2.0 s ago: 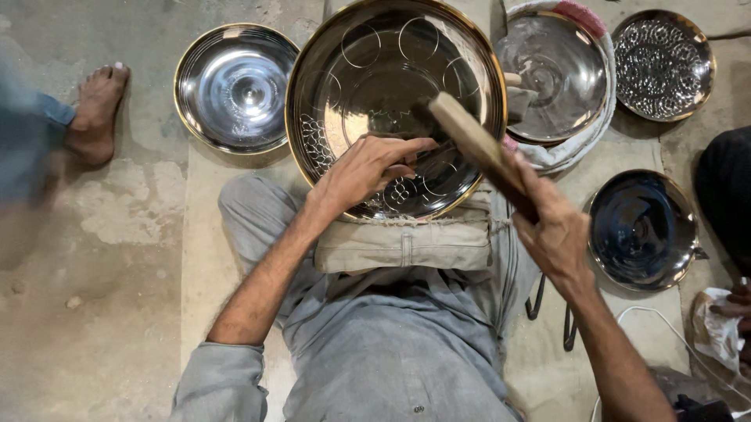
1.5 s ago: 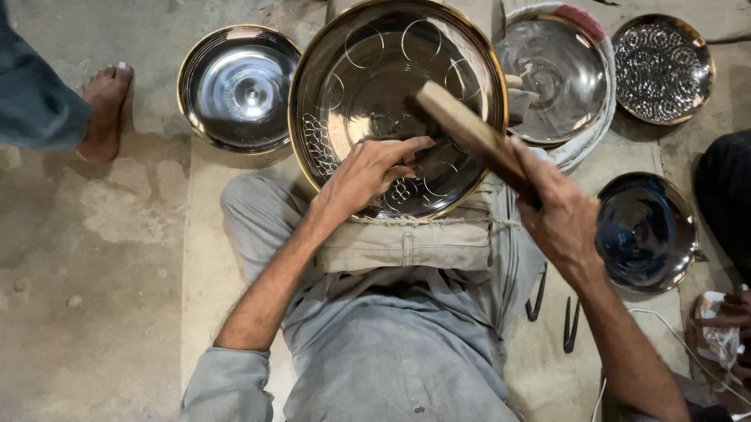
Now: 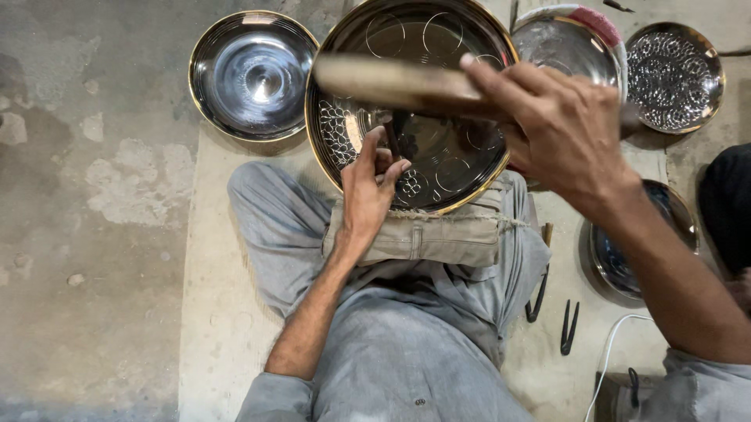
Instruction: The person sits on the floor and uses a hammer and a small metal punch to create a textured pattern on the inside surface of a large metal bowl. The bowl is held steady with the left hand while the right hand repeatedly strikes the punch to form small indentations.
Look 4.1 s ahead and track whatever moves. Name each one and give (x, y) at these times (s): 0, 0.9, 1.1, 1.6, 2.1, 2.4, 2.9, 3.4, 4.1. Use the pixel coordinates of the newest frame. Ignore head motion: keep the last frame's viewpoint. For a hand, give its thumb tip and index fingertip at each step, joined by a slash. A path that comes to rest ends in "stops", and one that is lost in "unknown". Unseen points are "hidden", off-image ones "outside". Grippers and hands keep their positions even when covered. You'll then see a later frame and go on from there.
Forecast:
wooden mallet stick: (469, 94) (498, 123) (508, 95) (533, 169) (502, 205) (538, 171) (514, 170) (497, 170) (545, 152)
small metal punch: (392, 142) (400, 147) (415, 140) (438, 161) (435, 170) (429, 141) (436, 150) (432, 147) (430, 146)
left hand: (407, 159)/(386, 125) (414, 163)/(408, 123) (415, 168)/(413, 128) (423, 182)/(442, 147) (411, 183)/(447, 163) (416, 167)/(432, 127) (423, 176)/(452, 137) (423, 172)/(447, 133) (417, 169)/(434, 128)
right hand: (507, 110)/(476, 67) (518, 164)/(501, 107) (522, 155)/(521, 95) (532, 200)/(546, 153) (520, 239)/(528, 211) (529, 221)/(555, 183) (522, 224)/(543, 174) (522, 216)/(529, 167) (530, 193)/(557, 135)

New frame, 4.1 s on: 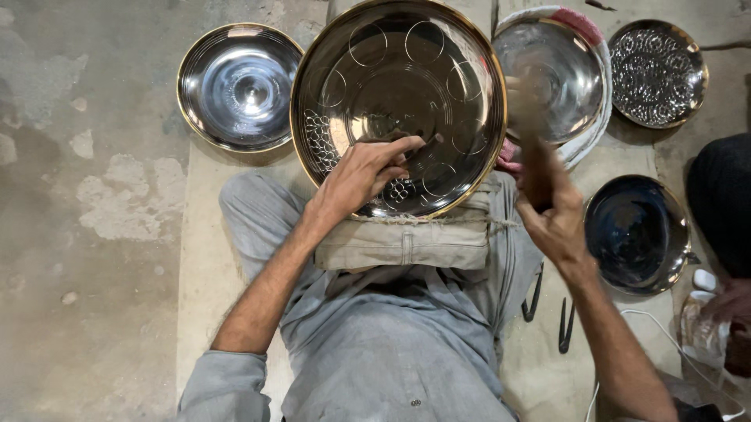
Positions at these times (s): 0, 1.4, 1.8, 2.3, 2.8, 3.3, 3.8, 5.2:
wooden mallet stick: (534, 152) (475, 109) (442, 103) (444, 107) (472, 114) (490, 129) (534, 204) (520, 159)
small metal punch: (420, 150) (382, 154) (367, 155) (364, 160) (388, 150) (405, 151) (427, 175) (415, 154)
left hand: (409, 173)/(424, 132) (389, 169)/(375, 134) (386, 169)/(361, 138) (387, 171)/(357, 140) (398, 170)/(385, 137) (401, 180)/(400, 141) (406, 193)/(431, 160) (403, 178)/(418, 140)
right hand: (521, 193)/(545, 135) (502, 133)/(481, 112) (464, 117)/(434, 74) (462, 108)/(421, 76) (501, 132)/(483, 87) (521, 171)/(521, 115) (519, 221)/(554, 180) (526, 209)/(540, 154)

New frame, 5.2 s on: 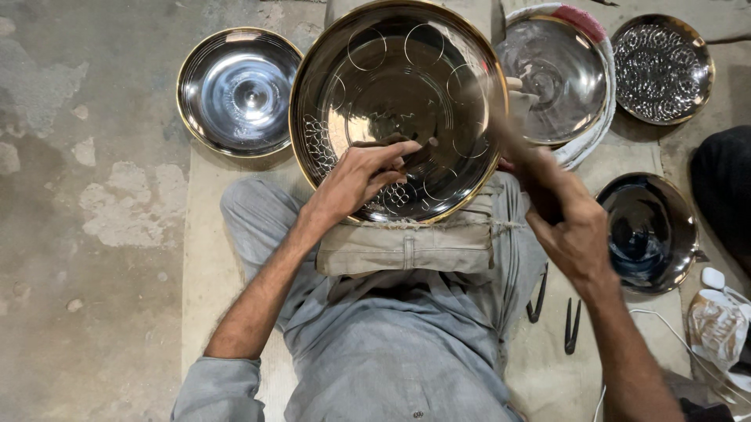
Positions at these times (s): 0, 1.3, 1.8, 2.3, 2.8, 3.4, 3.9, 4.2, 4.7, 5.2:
wooden mallet stick: (522, 158) (490, 143) (492, 135) (495, 131) (505, 131) (497, 207) (491, 233) (498, 231) (481, 133) (499, 129)
small metal punch: (417, 156) (400, 154) (395, 155) (388, 159) (380, 158) (431, 184) (439, 202) (420, 176) (376, 162) (377, 165)
left hand: (404, 180)/(419, 141) (397, 179)/(398, 140) (397, 180)/(395, 140) (394, 178)/(387, 141) (395, 179)/(374, 146) (408, 200)/(440, 173) (409, 211)/(439, 190) (401, 198)/(423, 165) (394, 180)/(371, 147) (391, 183)/(376, 150)
right hand: (529, 209)/(542, 154) (517, 171)/(499, 128) (512, 164)/(493, 122) (505, 165)/(479, 113) (507, 153)/(465, 108) (499, 254)/(516, 225) (497, 281)/(513, 255) (508, 280)/(519, 249) (510, 174)/(510, 121) (499, 146)/(473, 100)

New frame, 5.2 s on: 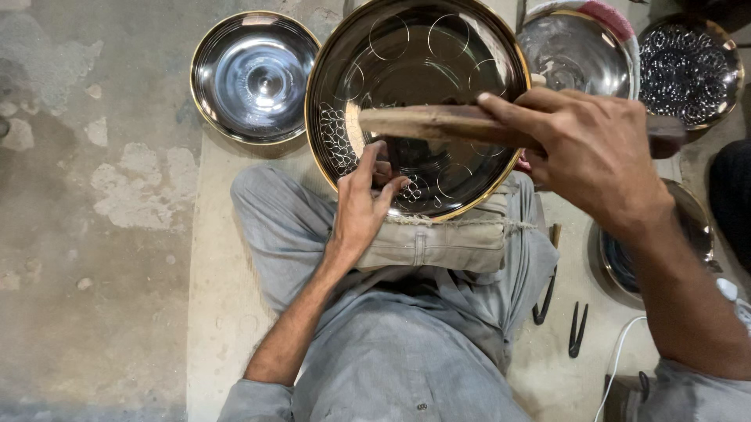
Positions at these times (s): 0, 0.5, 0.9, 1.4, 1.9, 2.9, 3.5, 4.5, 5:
wooden mallet stick: (516, 127) (508, 145) (525, 163) (503, 228) (516, 168) (492, 90) (523, 135) (531, 242) (550, 242)
small metal punch: (388, 158) (404, 158) (425, 170) (441, 196) (397, 149) (394, 153) (386, 156) (444, 200) (442, 188)
left hand: (402, 177)/(388, 142) (411, 184)/(406, 144) (417, 193)/(432, 155) (415, 204)/(448, 183) (401, 178)/(390, 137) (400, 178)/(387, 141) (399, 178)/(383, 141) (423, 208)/(455, 188) (419, 194)/(452, 172)
right hand: (515, 145)/(492, 96) (532, 175)/(519, 127) (533, 215)/(545, 154) (522, 263)/(548, 217) (540, 210)/(542, 158) (527, 133)/(509, 86) (524, 158)/(502, 113) (518, 273)/(534, 252) (521, 270)/(538, 245)

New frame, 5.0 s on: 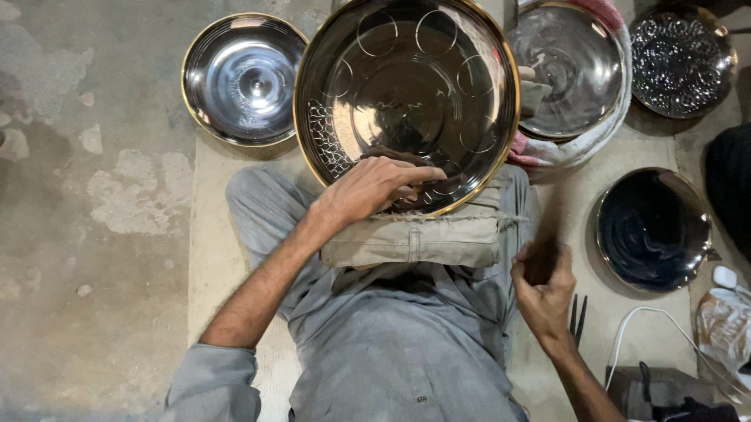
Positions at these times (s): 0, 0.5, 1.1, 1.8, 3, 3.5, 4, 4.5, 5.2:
wooden mallet stick: (547, 234) (505, 163) (455, 81) (501, 121) (502, 210) (512, 199) (463, 107) (447, 96) (485, 146)
small metal punch: (437, 184) (382, 156) (378, 154) (408, 156) (428, 182) (382, 155) (376, 159) (361, 161) (415, 165)
left hand: (414, 191)/(446, 168) (398, 177)/(374, 140) (395, 177)/(376, 153) (405, 190)/(403, 146) (411, 204)/(442, 170) (391, 184)/(378, 139) (386, 182)/(368, 145) (382, 183)/(356, 157) (412, 195)/(420, 154)
right hand: (518, 263)/(535, 238) (524, 212)/(532, 162) (498, 130)/(472, 72) (524, 169)/(519, 112) (521, 256)/(534, 202) (527, 244)/(534, 190) (498, 144)/(481, 90) (471, 120)/(428, 78) (504, 195)/(526, 150)

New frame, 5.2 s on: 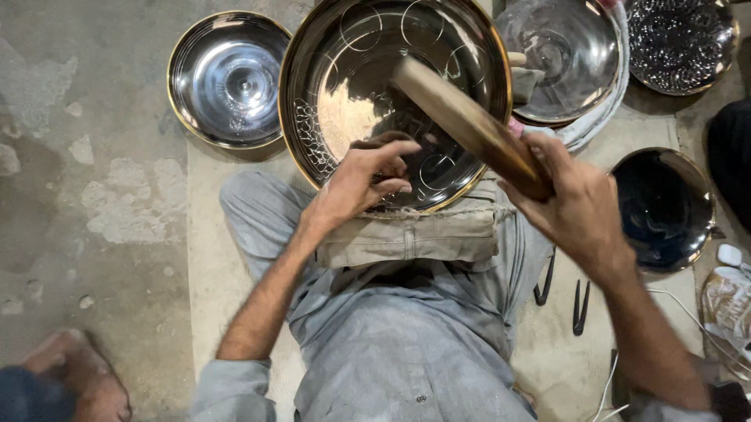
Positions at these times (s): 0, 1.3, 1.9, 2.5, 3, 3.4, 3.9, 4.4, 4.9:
wooden mallet stick: (481, 135) (500, 174) (474, 93) (480, 94) (505, 97) (501, 144) (510, 193) (513, 225) (553, 196)
small metal punch: (411, 158) (413, 159) (380, 152) (391, 149) (407, 152) (411, 157) (429, 176) (429, 169) (438, 179)
left hand: (410, 189)/(416, 147) (405, 186)/(413, 145) (397, 174)/(374, 139) (400, 179)/(385, 140) (409, 188)/(403, 141) (410, 189)/(411, 143) (415, 198)/(444, 164) (419, 192)/(441, 158) (415, 197)/(447, 165)
right hand: (503, 184)/(523, 137) (537, 221)/(535, 178) (506, 130)/(492, 71) (504, 141)/(488, 76) (519, 158)/(523, 94) (537, 183)/(519, 124) (532, 226)/(540, 180) (524, 264)/(533, 219) (536, 236)/(563, 192)

